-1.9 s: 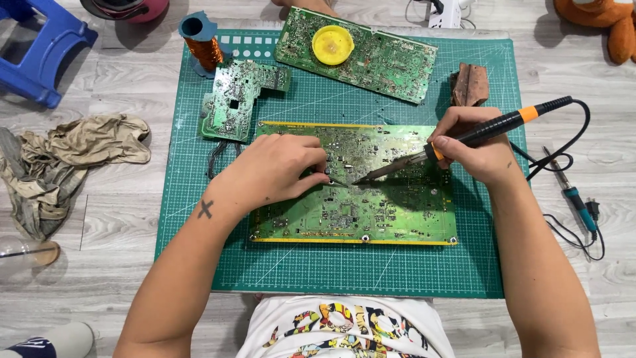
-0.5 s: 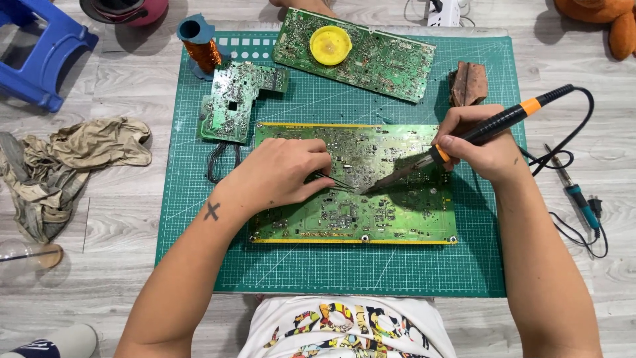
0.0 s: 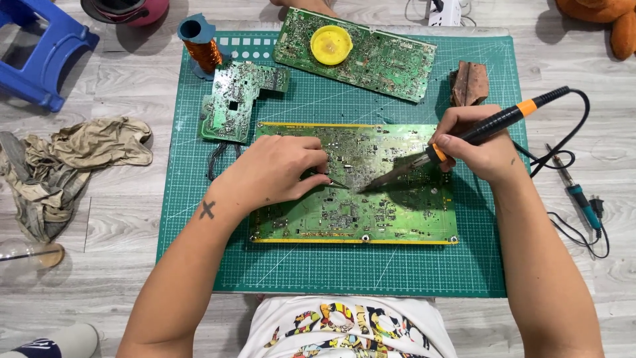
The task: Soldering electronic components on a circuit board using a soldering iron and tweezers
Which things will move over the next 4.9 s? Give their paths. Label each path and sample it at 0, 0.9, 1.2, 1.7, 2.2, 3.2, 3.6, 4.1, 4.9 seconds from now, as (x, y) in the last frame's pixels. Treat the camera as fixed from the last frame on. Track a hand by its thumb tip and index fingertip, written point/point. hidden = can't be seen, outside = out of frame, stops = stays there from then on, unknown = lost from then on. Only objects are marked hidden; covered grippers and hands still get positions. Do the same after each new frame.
black and orange soldering iron: (470, 137) (473, 135) (468, 137) (462, 137) (454, 139) (458, 139) (449, 139) (465, 135) (463, 138)
black tweezers: (331, 181) (332, 175) (336, 181) (325, 177) (317, 174) (328, 177) (321, 172) (329, 163) (320, 162)
left hand: (324, 177)/(314, 170) (328, 177)/(316, 170) (329, 180)/(320, 173) (317, 171)/(308, 166) (311, 170)/(302, 168) (322, 172)/(316, 168) (316, 168)/(309, 166) (319, 164)/(314, 159) (314, 160)/(307, 159)
right hand: (438, 143)/(438, 144) (440, 133)/(440, 143) (437, 135)/(439, 145) (433, 134)/(433, 143) (424, 136)/(424, 146) (426, 136)/(428, 146) (420, 137)/(421, 146) (433, 130)/(433, 142) (431, 135)/(431, 146)

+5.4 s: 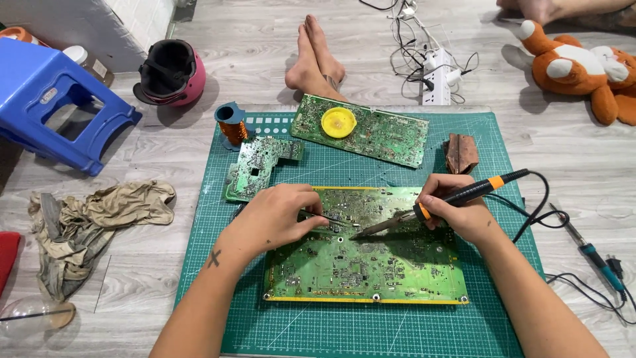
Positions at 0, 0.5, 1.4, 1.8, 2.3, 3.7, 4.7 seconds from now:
black tweezers: (329, 220) (330, 228) (327, 225) (325, 230) (331, 231) (327, 235) (327, 237)
left hand: (321, 221)/(316, 217) (323, 229)/(318, 225) (319, 223)/(312, 221) (318, 228)/(312, 226) (325, 231)/(316, 227) (320, 233)/(312, 230) (323, 235)/(313, 236)

